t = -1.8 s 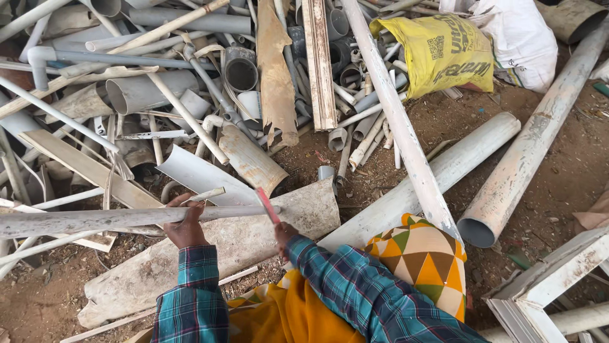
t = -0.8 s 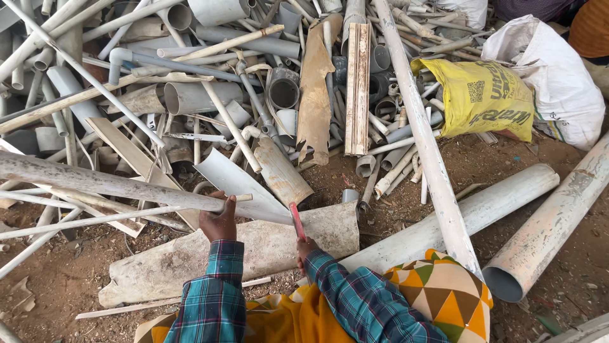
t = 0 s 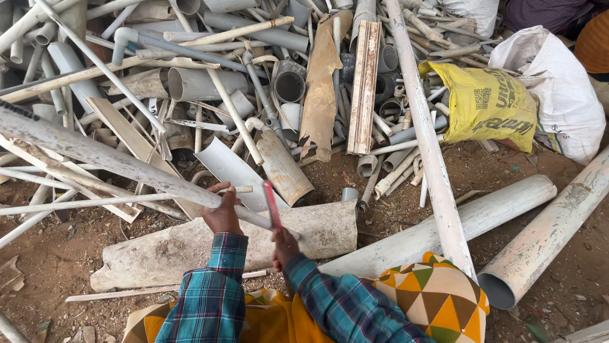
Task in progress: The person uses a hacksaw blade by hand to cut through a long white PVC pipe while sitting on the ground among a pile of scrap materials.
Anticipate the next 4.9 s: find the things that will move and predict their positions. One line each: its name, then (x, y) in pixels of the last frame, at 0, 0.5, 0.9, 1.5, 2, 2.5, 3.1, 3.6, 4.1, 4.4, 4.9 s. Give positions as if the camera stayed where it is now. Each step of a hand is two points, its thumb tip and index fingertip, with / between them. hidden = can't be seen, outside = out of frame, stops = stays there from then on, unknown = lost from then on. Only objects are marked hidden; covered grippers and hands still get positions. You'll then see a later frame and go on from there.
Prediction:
long white PVC pipe: (133, 168) (119, 167) (118, 156) (118, 157) (114, 153) (116, 151) (136, 137) (131, 148) (148, 130) (129, 146) (138, 136)
red hacksaw blade: (278, 232) (277, 235) (270, 236) (291, 241) (289, 239) (284, 238) (269, 233) (268, 237) (272, 235) (273, 236) (278, 232)
left hand: (232, 189)/(228, 185) (228, 184)/(224, 181) (228, 182)/(223, 179) (226, 181)/(220, 177) (228, 182)/(223, 178) (230, 182)/(225, 178) (241, 184)/(232, 176) (231, 183)/(221, 178) (245, 183)/(233, 174) (228, 180)/(216, 174) (238, 181)/(224, 172)
right hand: (276, 227)/(272, 240) (274, 231)/(272, 241) (266, 234)/(263, 243) (285, 239)/(285, 245) (283, 232)/(283, 243) (281, 229)/(279, 242) (269, 231)/(264, 240) (267, 234)/(264, 244) (269, 231)/(264, 241) (270, 227)/(267, 240) (275, 226)/(271, 238)

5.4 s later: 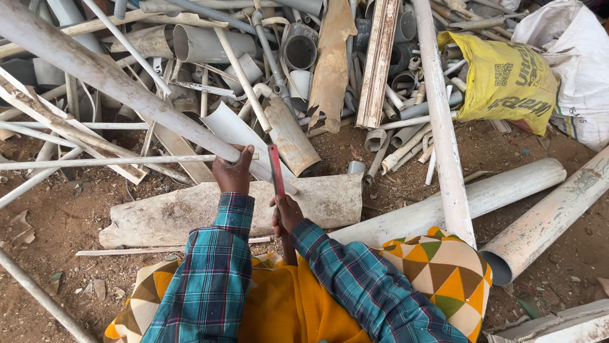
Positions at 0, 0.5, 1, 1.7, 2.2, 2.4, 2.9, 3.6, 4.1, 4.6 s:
long white PVC pipe: (147, 105) (167, 110) (167, 120) (158, 161) (153, 162) (150, 150) (166, 172) (240, 143) (221, 163) (158, 169)
red hacksaw blade: (281, 203) (282, 205) (290, 204) (295, 199) (310, 189) (303, 202) (333, 172) (374, 159) (372, 179) (288, 189)
left hand: (251, 147)/(246, 153) (252, 150)/(242, 148) (247, 147)/(235, 146) (217, 156)/(213, 158) (199, 158)/(185, 160) (198, 155)/(188, 156) (171, 152)/(166, 154) (239, 133)/(243, 117) (223, 147)/(225, 149) (248, 154)/(246, 150)
right hand: (280, 197)/(274, 207) (281, 199)/(276, 208) (288, 201)/(284, 209) (294, 196)/(291, 205) (307, 191)/(304, 198) (299, 199)/(298, 209) (325, 168)/(322, 173) (360, 168)/(364, 138) (382, 162)/(375, 162) (291, 201)/(288, 202)

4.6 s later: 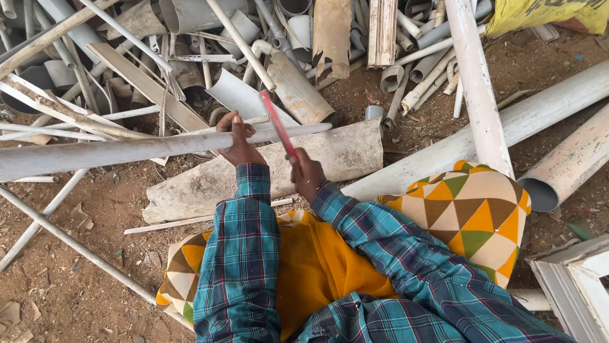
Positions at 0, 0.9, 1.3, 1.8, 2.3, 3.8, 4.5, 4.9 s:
long white PVC pipe: (152, 148) (166, 127) (174, 128) (181, 123) (180, 123) (167, 124) (151, 125) (149, 123)
red hacksaw blade: (288, 147) (301, 139) (284, 132) (290, 130) (304, 136) (321, 146) (277, 142) (287, 141)
left hand: (236, 118)/(234, 114) (254, 103)/(233, 90) (242, 106)/(242, 98) (238, 102)/(239, 95) (233, 99)/(232, 95) (251, 108)/(233, 99) (244, 110)/(232, 108) (240, 111)/(227, 108)
right hand: (293, 158)/(291, 159) (300, 147)/(299, 151) (292, 139)/(288, 152) (290, 134)/(288, 148) (305, 134)/(299, 149) (314, 138)/(310, 149) (280, 142)/(279, 155) (283, 138)/(285, 153)

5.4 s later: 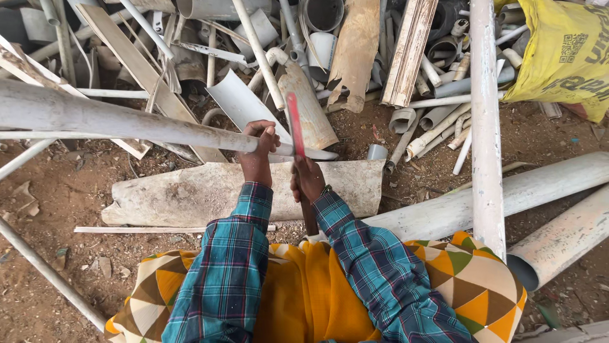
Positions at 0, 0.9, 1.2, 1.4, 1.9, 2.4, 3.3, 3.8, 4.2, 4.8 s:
long white PVC pipe: (162, 129) (163, 135) (161, 130) (160, 125) (154, 124) (154, 133) (153, 135) (153, 125) (152, 121) (158, 111)
red hacksaw blade: (301, 162) (310, 167) (321, 168) (308, 164) (303, 159) (296, 165) (306, 173) (309, 174) (315, 176) (299, 164)
left hand: (270, 131)/(270, 129) (259, 128)/(246, 119) (245, 121)/(243, 111) (253, 123)/(251, 112) (262, 127)/(259, 116) (244, 124)/(241, 122) (253, 126)/(247, 124) (273, 132)/(254, 121) (265, 132)/(247, 124) (278, 134)/(265, 130)
right hand: (301, 160)/(298, 174) (306, 160)/(305, 177) (319, 158)/(315, 175) (304, 154)/(304, 174) (301, 153)/(298, 169) (293, 160)/(289, 175) (302, 158)/(299, 172) (305, 163)/(302, 173) (309, 163)/(306, 173) (298, 160)/(294, 171)

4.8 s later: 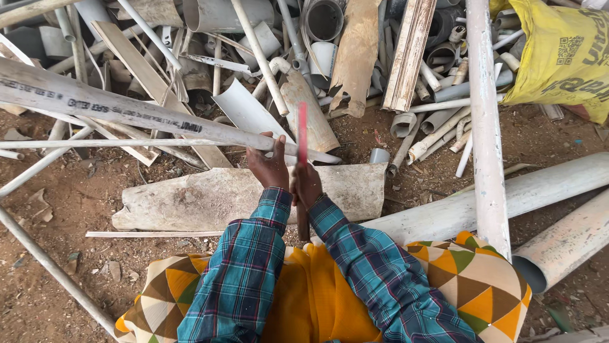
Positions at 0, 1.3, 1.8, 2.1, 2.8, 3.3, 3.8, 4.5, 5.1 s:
long white PVC pipe: (167, 120) (159, 147) (157, 150) (158, 144) (156, 142) (158, 127) (157, 117) (154, 161) (158, 134)
red hacksaw blade: (303, 170) (320, 186) (314, 187) (313, 182) (303, 183) (299, 175) (298, 172) (316, 185) (297, 179)
left hand: (281, 140)/(268, 137) (263, 145)/(259, 141) (264, 146)/(258, 145) (262, 144)/(257, 141) (268, 149)/(260, 144) (276, 141)/(269, 140) (276, 144)/(270, 137) (249, 146)/(238, 146) (268, 144)/(256, 135)
right hand: (301, 166)/(298, 176) (315, 176)/(312, 187) (308, 173)/(305, 185) (311, 176)/(309, 185) (300, 175)/(297, 187) (296, 171)/(296, 184) (294, 169)/(293, 182) (308, 178)/(307, 192) (293, 173)/(291, 186)

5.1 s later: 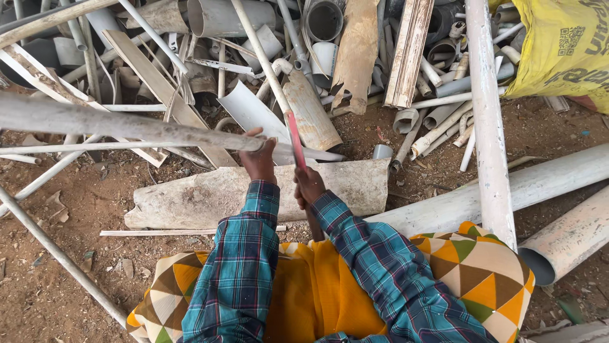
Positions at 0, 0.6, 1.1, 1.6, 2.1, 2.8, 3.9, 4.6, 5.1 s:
long white PVC pipe: (167, 132) (166, 129) (165, 129) (164, 142) (165, 154) (171, 133) (170, 152) (168, 141) (175, 131)
red hacksaw blade: (303, 174) (308, 167) (313, 166) (318, 175) (329, 171) (296, 165) (326, 177) (309, 178) (305, 178)
left hand: (273, 140)/(261, 131) (279, 136)/(270, 129) (272, 132)/(261, 124) (264, 135)/(255, 132) (263, 141)/(254, 139) (277, 136)/(269, 129) (266, 142)/(257, 137) (275, 140)/(271, 141) (279, 144)/(272, 144)
right hand: (298, 168)/(296, 181) (303, 164)/(304, 177) (308, 161)/(308, 174) (314, 164)/(312, 180) (325, 165)/(321, 179) (299, 160)/(296, 178) (323, 170)/(319, 185) (305, 171)/(301, 186) (303, 172)/(299, 186)

